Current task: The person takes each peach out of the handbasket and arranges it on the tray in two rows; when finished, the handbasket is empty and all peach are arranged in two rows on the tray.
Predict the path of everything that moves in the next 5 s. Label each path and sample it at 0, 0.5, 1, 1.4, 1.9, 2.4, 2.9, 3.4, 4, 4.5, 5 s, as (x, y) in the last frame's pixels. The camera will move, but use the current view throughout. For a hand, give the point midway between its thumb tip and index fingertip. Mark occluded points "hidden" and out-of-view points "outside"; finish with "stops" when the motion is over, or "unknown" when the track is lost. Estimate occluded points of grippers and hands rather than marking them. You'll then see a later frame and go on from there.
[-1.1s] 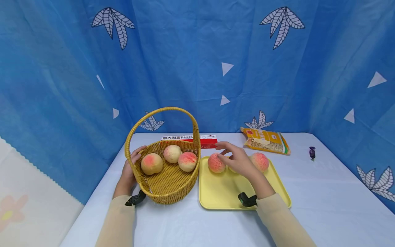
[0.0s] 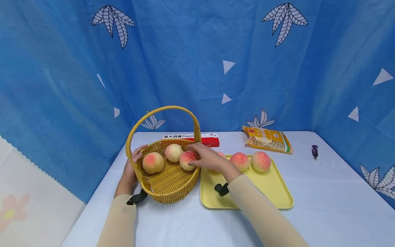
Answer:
pink and cream peach: (189, 161) (187, 161) (186, 163) (185, 162) (184, 160) (184, 160) (194, 160) (201, 167) (212, 179) (215, 181) (215, 183)
right hand: (186, 156) (182, 159) (181, 162) (180, 162) (181, 159) (183, 158) (193, 157) (202, 165) (211, 178) (213, 180) (212, 182)

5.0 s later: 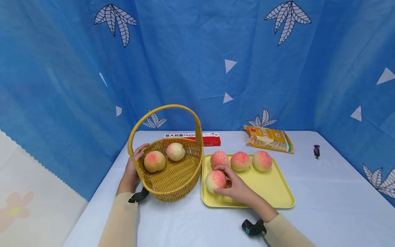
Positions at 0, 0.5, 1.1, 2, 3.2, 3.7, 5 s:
right hand: (213, 181) (212, 182) (213, 182) (213, 180) (202, 157) (186, 146) (174, 147)

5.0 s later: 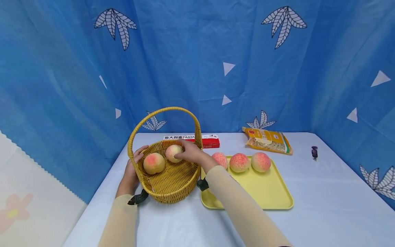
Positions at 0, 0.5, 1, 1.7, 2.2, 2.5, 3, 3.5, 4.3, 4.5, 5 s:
speckled pink peach: (174, 154) (174, 154) (175, 156) (173, 154) (170, 155) (169, 157) (174, 158) (189, 161) (224, 162) (230, 162) (240, 165)
right hand: (174, 149) (172, 151) (173, 154) (170, 152) (168, 155) (168, 156) (173, 156) (190, 160) (228, 162) (234, 162) (244, 167)

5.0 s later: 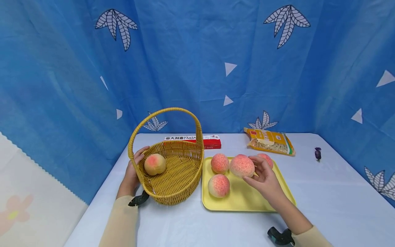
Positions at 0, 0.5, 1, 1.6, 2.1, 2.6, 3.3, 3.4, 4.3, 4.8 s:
speckled pink peach: (242, 167) (242, 176) (244, 182) (245, 183) stops
right hand: (246, 168) (244, 175) (246, 182) (247, 182) (250, 185) (248, 185) (246, 182) (246, 180) (232, 164) (215, 160)

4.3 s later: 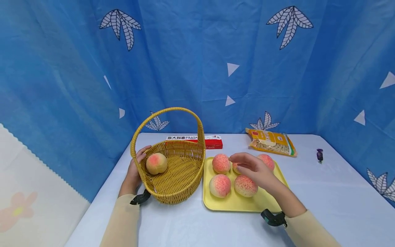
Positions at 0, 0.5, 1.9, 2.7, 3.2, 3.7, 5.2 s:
right hand: (234, 164) (216, 160) (170, 154) (158, 158) (156, 161) (156, 163) (156, 169)

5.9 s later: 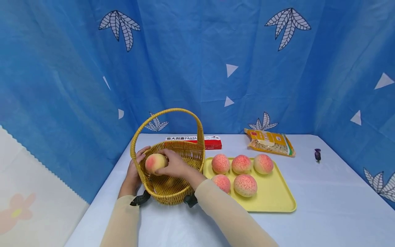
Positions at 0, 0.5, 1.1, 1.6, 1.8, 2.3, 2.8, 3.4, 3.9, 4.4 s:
yellow peach with red blush: (156, 164) (158, 158) (166, 159) (177, 159) (181, 160) (192, 161) (207, 158) (225, 156) (240, 157) (252, 161)
right hand: (154, 162) (158, 157) (165, 158) (177, 158) (182, 159) (193, 160) (210, 157) (229, 155) (244, 157) (255, 159)

